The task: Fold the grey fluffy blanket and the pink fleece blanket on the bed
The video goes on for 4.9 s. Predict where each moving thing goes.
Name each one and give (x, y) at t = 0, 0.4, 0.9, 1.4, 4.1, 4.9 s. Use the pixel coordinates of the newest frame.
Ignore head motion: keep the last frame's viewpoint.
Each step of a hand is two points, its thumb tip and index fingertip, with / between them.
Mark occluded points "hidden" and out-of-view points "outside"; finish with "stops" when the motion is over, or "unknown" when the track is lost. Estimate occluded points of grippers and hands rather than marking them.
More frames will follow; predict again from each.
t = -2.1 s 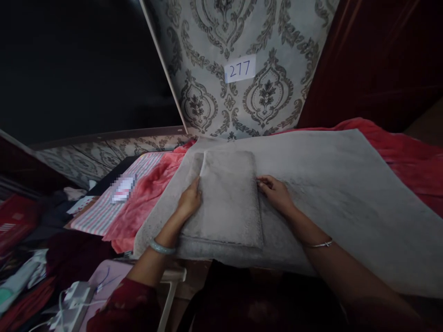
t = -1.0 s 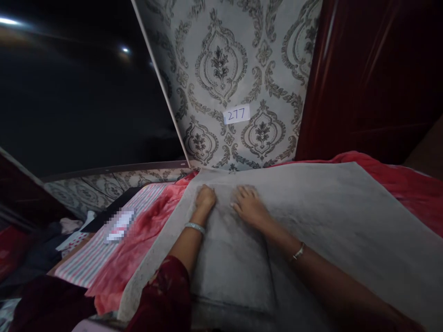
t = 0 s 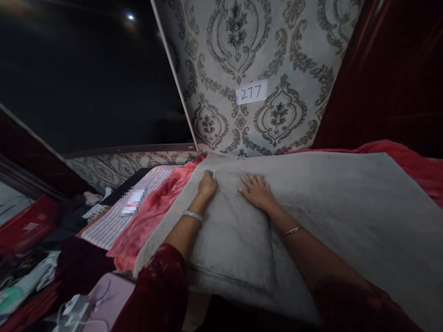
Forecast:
folded grey fluffy blanket: (233, 221) (231, 219) (232, 220) (232, 223) (261, 215) (269, 209)
left hand: (214, 180)/(209, 172) (212, 190)/(210, 180) (208, 211)/(207, 195) (200, 216)/(208, 202) (229, 186)/(230, 179) (231, 196)/(237, 191)
right hand: (239, 188)/(242, 177) (240, 188)/(242, 177) (233, 221)/(233, 200) (254, 202)/(251, 193) (292, 192)/(290, 181) (318, 220)/(309, 203)

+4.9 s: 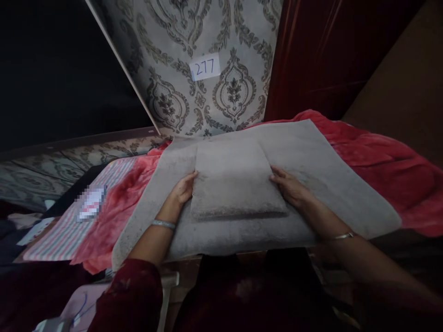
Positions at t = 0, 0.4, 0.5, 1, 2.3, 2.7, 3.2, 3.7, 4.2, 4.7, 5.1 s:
left hand: (200, 173)/(205, 168) (201, 195)/(203, 189) (200, 197)/(202, 189) (218, 217)/(213, 209) (222, 210)/(220, 217) (219, 212)/(213, 212) (217, 206)/(224, 204) (241, 212)/(248, 191) (238, 213)/(249, 193) (234, 207)/(244, 194) (229, 203)/(238, 197)
right hand: (267, 176)/(262, 166) (278, 206)/(276, 178) (276, 209)/(276, 179) (274, 206)/(272, 182) (276, 204)/(267, 192) (275, 206)/(265, 195) (264, 189)/(253, 178) (246, 188)/(236, 179) (237, 160)/(232, 152) (239, 149)/(237, 142) (216, 168)/(208, 162)

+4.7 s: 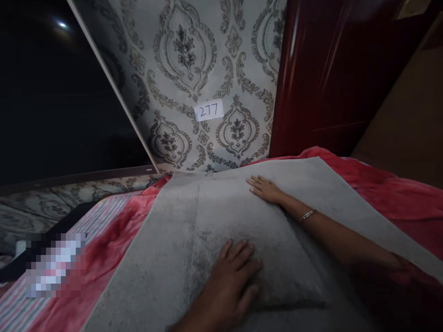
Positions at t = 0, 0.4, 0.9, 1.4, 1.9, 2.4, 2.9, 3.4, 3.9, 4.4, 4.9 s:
left hand: (251, 286)/(264, 265) (244, 277)/(255, 268) (230, 269)/(242, 261) (240, 275)/(241, 258) (234, 272)/(240, 261) (226, 294)/(233, 278) (232, 308)/(240, 278) (282, 320)/(284, 281) (292, 322)/(289, 278) (237, 310)/(243, 282) (220, 305)/(225, 281)
right hand: (249, 189)/(245, 180) (223, 215)/(214, 205) (227, 188)/(223, 179) (203, 209)/(196, 202) (204, 191)/(200, 183) (217, 261)/(201, 252) (225, 198)/(219, 188) (251, 236)/(237, 219) (250, 189)/(245, 181) (226, 217)/(217, 202) (203, 205)/(197, 197)

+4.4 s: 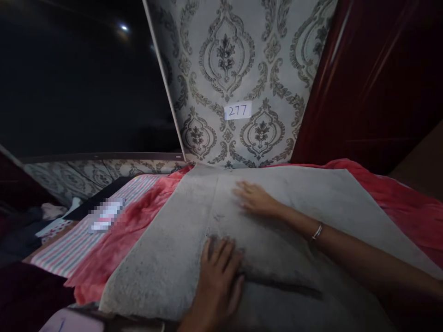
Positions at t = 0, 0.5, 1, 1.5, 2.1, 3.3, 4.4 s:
left hand: (239, 276)/(247, 256) (224, 274)/(231, 256) (222, 275)/(231, 253) (223, 273)/(228, 262) (228, 276)/(239, 257) (232, 272)/(240, 253) (263, 269)/(264, 245)
right hand: (239, 207)/(233, 193) (219, 194)/(215, 186) (220, 187)/(217, 178) (218, 252)/(206, 238) (255, 235)/(243, 217) (314, 263)/(309, 236) (310, 267)/(294, 248)

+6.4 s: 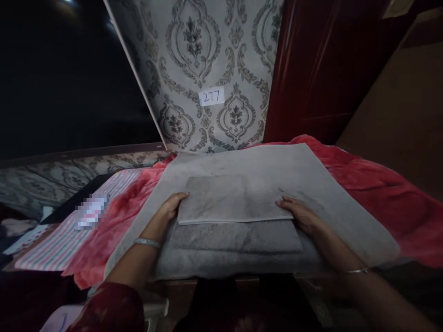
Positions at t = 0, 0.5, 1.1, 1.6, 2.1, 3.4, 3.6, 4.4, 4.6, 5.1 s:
folded grey fluffy blanket: (234, 210) (232, 196) (232, 201) (230, 207) (232, 209) (229, 206) (230, 205) (226, 208) stops
left hand: (195, 195)/(193, 196) (193, 183)/(190, 178) (190, 195)/(187, 191) (195, 182)/(195, 171) (209, 188)/(206, 179) (197, 203)/(196, 191) (193, 202)/(193, 191) (180, 201)/(182, 200) (187, 193)/(189, 182) (195, 194)/(193, 185)
right hand: (273, 203)/(271, 202) (270, 188)/(267, 183) (269, 196)/(273, 182) (246, 185)/(242, 171) (227, 185)/(231, 175) (249, 209)/(253, 193) (263, 219)/(260, 201) (257, 210)/(260, 215) (224, 187)/(219, 177) (200, 189)/(200, 180)

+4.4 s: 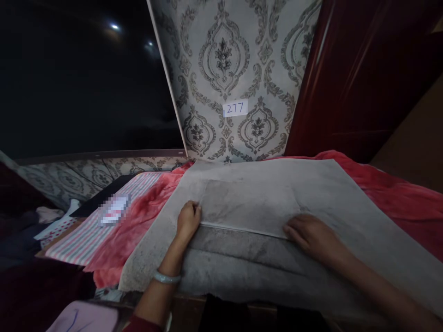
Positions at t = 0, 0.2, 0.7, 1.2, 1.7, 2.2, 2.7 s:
left hand: (198, 207)/(199, 206) (205, 199)/(207, 188) (213, 201)/(210, 192) (212, 200)/(210, 191) (212, 199)/(210, 190) (200, 218)/(210, 206) (180, 234)/(204, 219)
right hand: (282, 226)/(284, 232) (245, 197)/(239, 186) (218, 197)/(217, 187) (274, 210)/(279, 197) (284, 217)/(286, 203) (304, 248)/(291, 227) (317, 267)/(292, 237)

